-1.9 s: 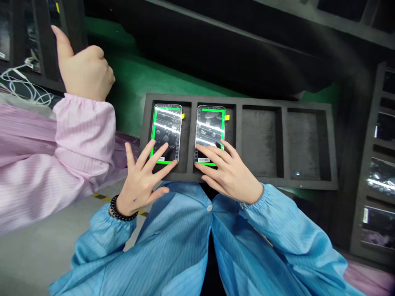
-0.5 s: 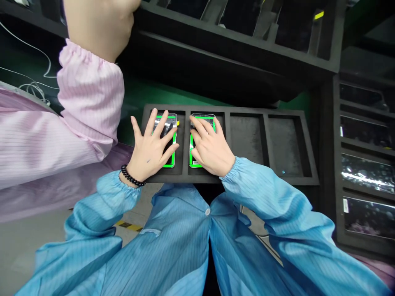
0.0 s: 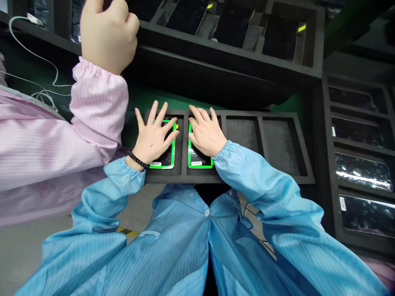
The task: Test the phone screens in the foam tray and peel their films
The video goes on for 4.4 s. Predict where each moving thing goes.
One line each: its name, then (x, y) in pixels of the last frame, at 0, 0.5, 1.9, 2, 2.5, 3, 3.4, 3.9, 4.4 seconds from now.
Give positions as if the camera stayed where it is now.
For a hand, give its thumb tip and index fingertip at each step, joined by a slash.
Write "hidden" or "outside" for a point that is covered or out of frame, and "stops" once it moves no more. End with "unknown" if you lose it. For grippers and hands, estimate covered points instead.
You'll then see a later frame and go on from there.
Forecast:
left hand: (178, 132)/(179, 120) (153, 126)/(157, 105) (151, 155)/(155, 132) (153, 155)/(156, 132) (153, 155)/(155, 132) (151, 153)/(149, 131) (152, 153)/(148, 131) unknown
right hand: (190, 131)/(189, 123) (213, 120)/(205, 112) (202, 173)/(194, 167) (204, 171)/(198, 166) (222, 168)/(214, 167) (229, 164)/(219, 164) (225, 167)/(218, 167) (226, 168)/(217, 167) (225, 132)/(219, 128)

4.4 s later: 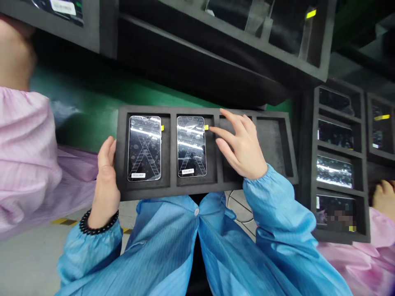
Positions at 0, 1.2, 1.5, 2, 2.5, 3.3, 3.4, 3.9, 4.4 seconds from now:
left hand: (104, 167)/(109, 139) (108, 165)/(108, 137) (108, 164)/(108, 137) (111, 164)/(110, 136) (111, 164)/(110, 136) (107, 161)/(108, 136) (100, 152)/(107, 129) (87, 54)/(80, 40) (110, 55)/(112, 58)
right hand: (216, 139)/(209, 131) (195, 162)/(188, 156) (189, 178)/(182, 172) (192, 130)/(185, 126) (187, 131)/(180, 124) (205, 169)/(196, 159) (209, 174)/(199, 165) (216, 169)/(204, 168) (164, 124)/(160, 118)

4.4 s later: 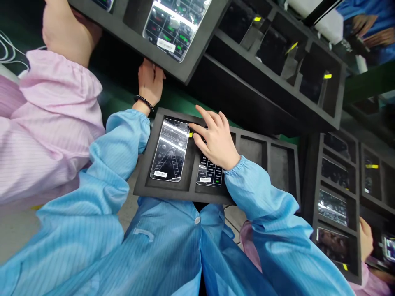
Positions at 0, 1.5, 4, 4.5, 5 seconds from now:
left hand: (155, 65)/(157, 67) (161, 60)/(162, 48) unknown
right hand: (193, 133)/(188, 127) (156, 184)/(153, 176) (208, 196)/(195, 184) (240, 170)/(228, 158) (223, 158)/(219, 143)

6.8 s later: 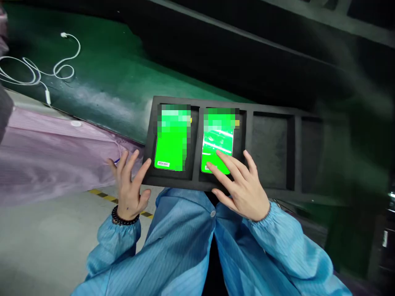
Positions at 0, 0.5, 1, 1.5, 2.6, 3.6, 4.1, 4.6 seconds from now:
smartphone: (218, 141) (218, 141) (218, 141) (218, 141) (212, 145) (230, 190) (230, 196) hidden
clear screen film with yellow tab: (218, 141) (218, 141) (218, 141) (218, 141) (212, 145) (234, 200) (230, 260) (251, 200)
left hand: (150, 189)/(154, 161) (150, 191)/(153, 161) (148, 193)/(148, 163) (148, 193)/(146, 161) (205, 154)/(197, 119) (217, 191)/(256, 213) (216, 198)/(260, 214) unknown
right hand: (212, 186)/(206, 165) (212, 185)/(206, 165) (213, 185)/(205, 163) (213, 186)/(207, 164) (234, 109)/(229, 124) (297, 231)/(291, 239) outside/(283, 282) (300, 242)/(295, 247)

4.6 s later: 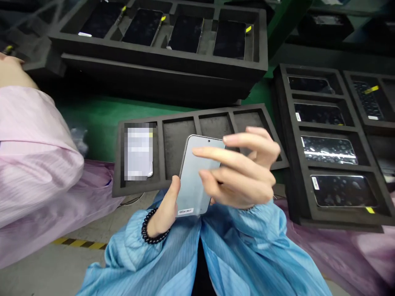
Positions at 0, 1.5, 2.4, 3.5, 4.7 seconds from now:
smartphone: hidden (190, 170) (179, 145) stops
smartphone: (139, 152) (139, 152) (138, 149) (190, 172) (199, 186)
clear screen film with yellow tab: (199, 174) (191, 146) (179, 145) stops
clear screen film with yellow tab: (139, 152) (139, 152) (138, 149) (190, 171) (185, 185)
right hand: (198, 175)/(212, 187) (257, 127)/(229, 138) (239, 138)/(224, 146) (213, 147)/(216, 161) (205, 148)/(203, 158)

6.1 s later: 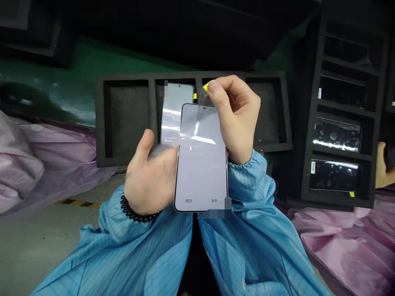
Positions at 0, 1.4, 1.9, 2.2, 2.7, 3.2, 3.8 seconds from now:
smartphone: (201, 159) (132, 116) stops
left hand: (150, 126)/(199, 130) (111, 162)/(109, 134) (119, 167)/(115, 137) (117, 166)/(115, 138) (114, 169)/(113, 139) (111, 171)/(107, 138) (110, 171)/(107, 140)

